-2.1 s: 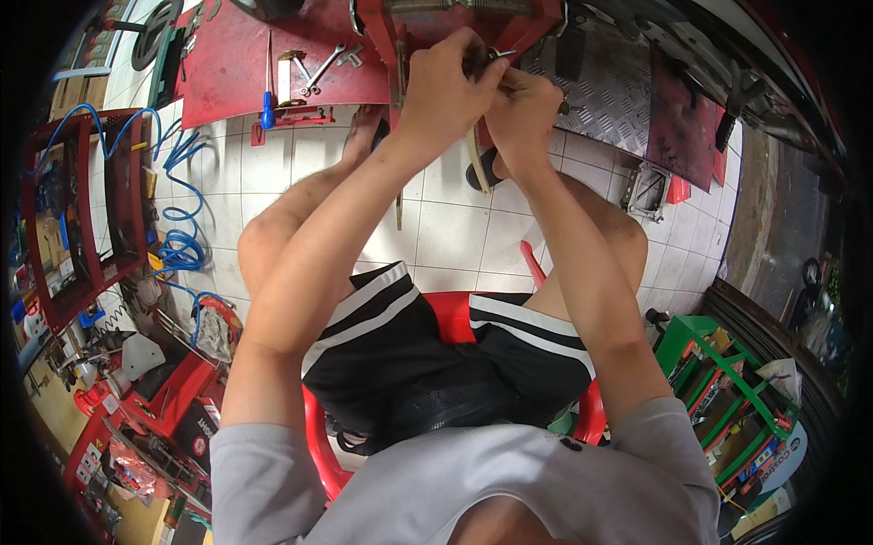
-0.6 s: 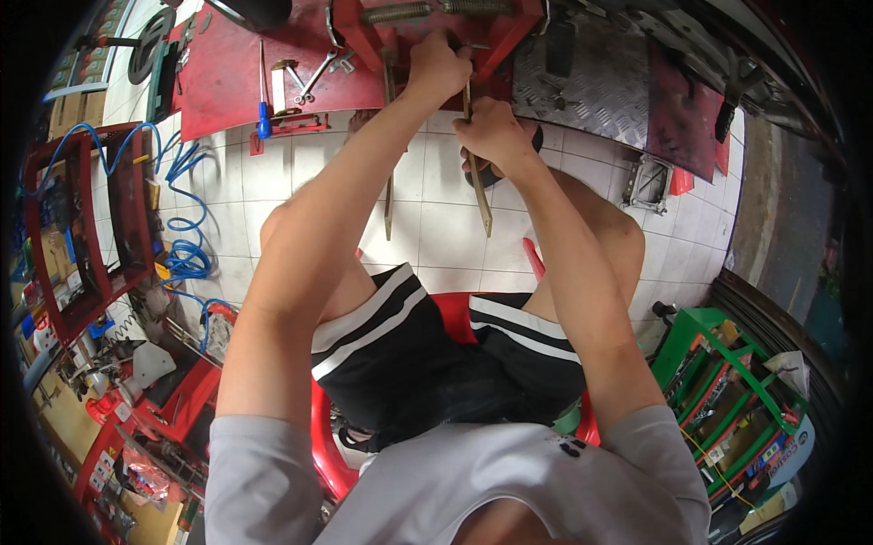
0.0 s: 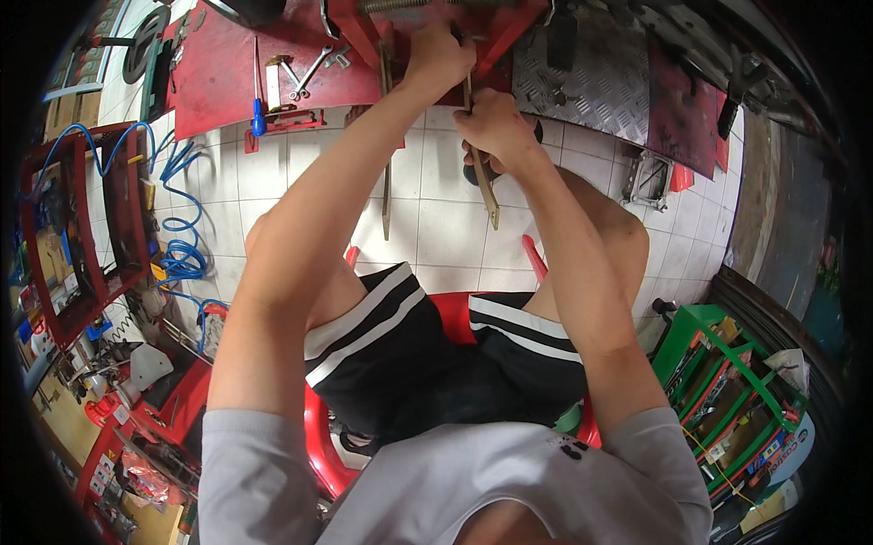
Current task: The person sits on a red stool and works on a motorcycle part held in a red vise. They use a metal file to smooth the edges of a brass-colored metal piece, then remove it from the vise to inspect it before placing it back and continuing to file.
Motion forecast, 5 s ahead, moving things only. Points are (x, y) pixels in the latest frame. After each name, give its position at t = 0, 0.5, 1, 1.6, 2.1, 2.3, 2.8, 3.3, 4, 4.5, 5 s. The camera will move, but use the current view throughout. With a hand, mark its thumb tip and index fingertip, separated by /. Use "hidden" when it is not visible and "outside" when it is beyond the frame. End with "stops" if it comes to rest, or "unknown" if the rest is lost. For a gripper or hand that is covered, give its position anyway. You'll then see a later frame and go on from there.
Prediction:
long curved brass arm: (475, 154) (489, 157) (469, 134) (469, 107) hidden hidden hidden hidden (474, 80) (475, 86) (477, 93)
left hand: (476, 36)/(460, 34) (491, 47)/(481, 36) (517, 48)/(477, 44) (503, 42)/(485, 24) (519, 47)/(500, 32) (507, 46)/(493, 30) (492, 38)/(484, 30) (466, 50)/(467, 44) (461, 50)/(467, 50) (473, 49)/(471, 50) (482, 53)/(478, 48)
right hand: (459, 117)/(466, 124) (476, 117)/(487, 113) (460, 116)/(479, 103) (486, 146)/(489, 142) (553, 102)/(553, 96) (530, 90)/(530, 81) (518, 92)/(526, 88) (526, 66)/(521, 61) (496, 48)/(491, 43) (497, 49)/(501, 44) (502, 42)/(496, 47)

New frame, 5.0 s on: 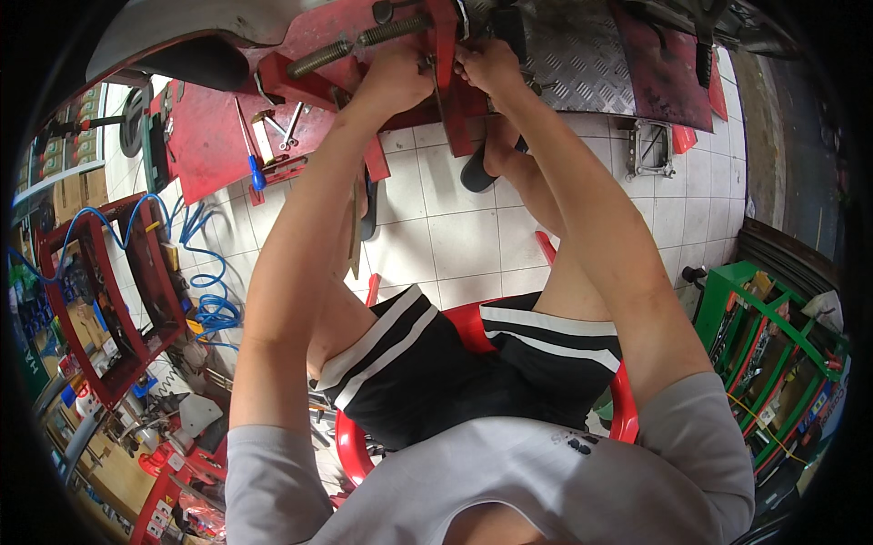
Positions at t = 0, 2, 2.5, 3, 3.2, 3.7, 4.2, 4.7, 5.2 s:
long curved brass arm: (442, 109) (438, 99) (443, 107) (443, 110) (435, 116) (453, 147) (456, 151) (462, 157) (455, 160)
left hand: (434, 69)/(431, 64) (437, 75)/(431, 64) (432, 78)/(422, 72) (450, 72)/(440, 76) (458, 64)/(448, 76) (448, 67)/(432, 78) (443, 76)/(440, 83) (442, 119)/(436, 97) (453, 116)/(443, 95)
right hand: (456, 50)/(454, 56) (452, 52)/(445, 44) (451, 48)/(452, 45) (443, 53)/(447, 56) (442, 61)/(445, 57) (438, 57)/(439, 47) (445, 51)/(442, 54) (451, 48)/(447, 47) (452, 49)/(451, 47)

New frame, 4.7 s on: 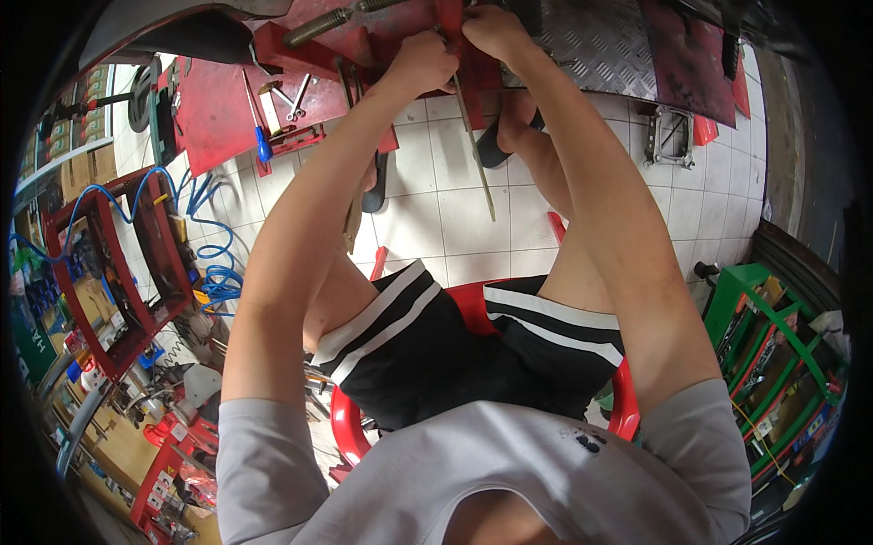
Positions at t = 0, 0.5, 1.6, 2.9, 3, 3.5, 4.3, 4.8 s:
long curved brass arm: (469, 131) (463, 134) (481, 130) (471, 141) (472, 141) (459, 143) (467, 102) (458, 102)
left hand: (449, 92)/(443, 69) (460, 89)/(450, 67) (452, 53)/(455, 56) (444, 59)/(439, 51) (449, 55)/(441, 53) (443, 62)/(439, 57) (392, 82)/(382, 108) (286, 99)/(289, 107)
right hand: (458, 20)/(455, 19) (460, 21)/(459, 18) (448, 19)/(451, 29) (459, 23)/(456, 18) (457, 23)/(454, 20) (458, 60)/(460, 70) (446, 77)/(454, 74) (428, 71)/(451, 77)

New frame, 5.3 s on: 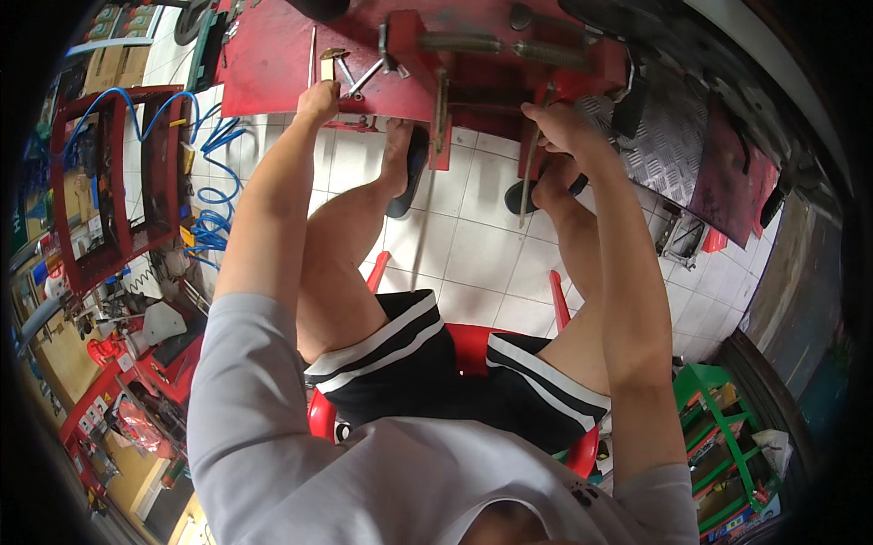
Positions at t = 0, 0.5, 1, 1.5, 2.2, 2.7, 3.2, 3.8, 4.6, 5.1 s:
brass U-shaped bracket: (327, 71) (299, 87) (411, 499) outside outside (529, 537) outside (483, 353) (474, 257) (493, 273)
left hand: (337, 88)/(335, 91) (282, 80)/(294, 75) (376, 519)/(379, 512) outside (469, 525)/(469, 532) (474, 490)/(488, 475) (451, 497)/(465, 486) (445, 343)/(449, 339) (505, 275)/(504, 261) (513, 302)/(520, 280)
right hand: (518, 104)/(534, 127) (558, 121)/(568, 137) (440, 501)/(427, 513) outside outside (545, 544)/(533, 515) outside/(527, 533) (462, 361)/(479, 357) (639, 162)/(629, 162) (618, 151)/(609, 155)

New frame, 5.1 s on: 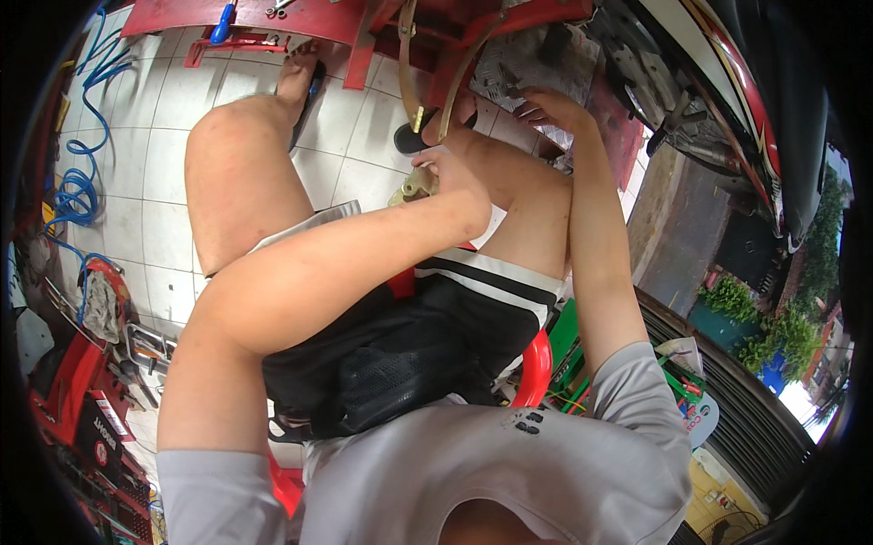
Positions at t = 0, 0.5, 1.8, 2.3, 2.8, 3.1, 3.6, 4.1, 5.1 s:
brass U-shaped bracket: (415, 187) (438, 191) (437, 199) (430, 200) (434, 205) (434, 205) (431, 206) (431, 205) (530, 45)
left hand: (438, 216)/(439, 196) (447, 224)/(451, 201) (440, 239)/(450, 208) (437, 240)/(445, 211) (445, 218)/(444, 212) (445, 225)/(445, 212) (453, 235)/(446, 212) (441, 238)/(442, 215) (516, 72)/(524, 53)
right hand: (525, 92)/(513, 97) (499, 110)/(497, 116) (508, 69)/(498, 68) (481, 81)/(488, 83) (495, 73)/(495, 79) (497, 70)/(495, 74) (490, 71)/(498, 62) (486, 73)/(497, 67) (621, 52)/(619, 53)

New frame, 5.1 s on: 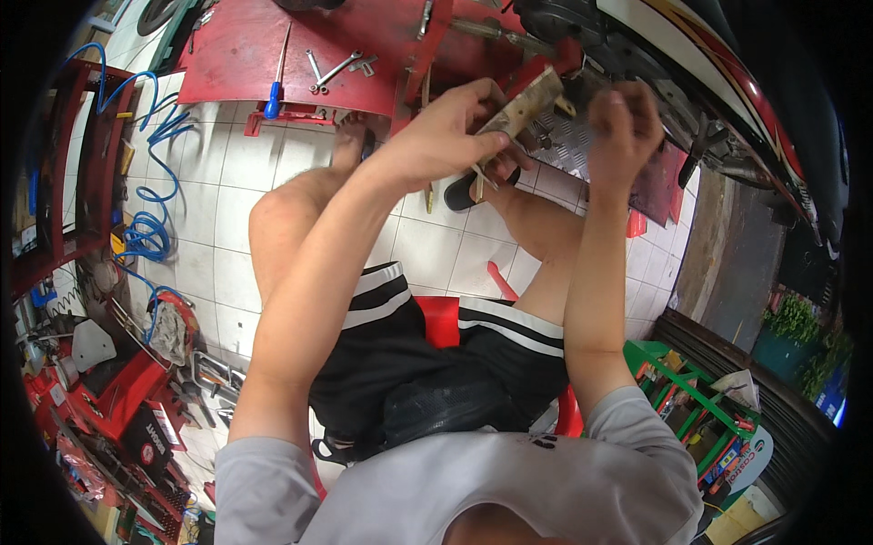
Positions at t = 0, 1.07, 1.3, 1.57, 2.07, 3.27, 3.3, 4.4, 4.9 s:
brass U-shaped bracket: (520, 112) (476, 84) (475, 85) (477, 90) hidden (481, 68) (481, 68) (514, 106) (511, 126)
left hand: (509, 141)/(518, 119) (487, 103)/(481, 100) (488, 106)/(482, 103) (492, 105)/(490, 102) (502, 97)/(501, 101) (478, 89)/(473, 51) (478, 88)/(472, 51) (429, 79)/(408, 79) (348, 72)/(345, 69)
right hand: (607, 93)/(606, 95) (532, 104)/(512, 91) (526, 97)/(516, 90) (510, 98)/(508, 94) (495, 109)/(500, 96) (535, 92)/(521, 81) (536, 92)/(522, 81) (544, 91)/(529, 83) (524, 96)/(515, 89)

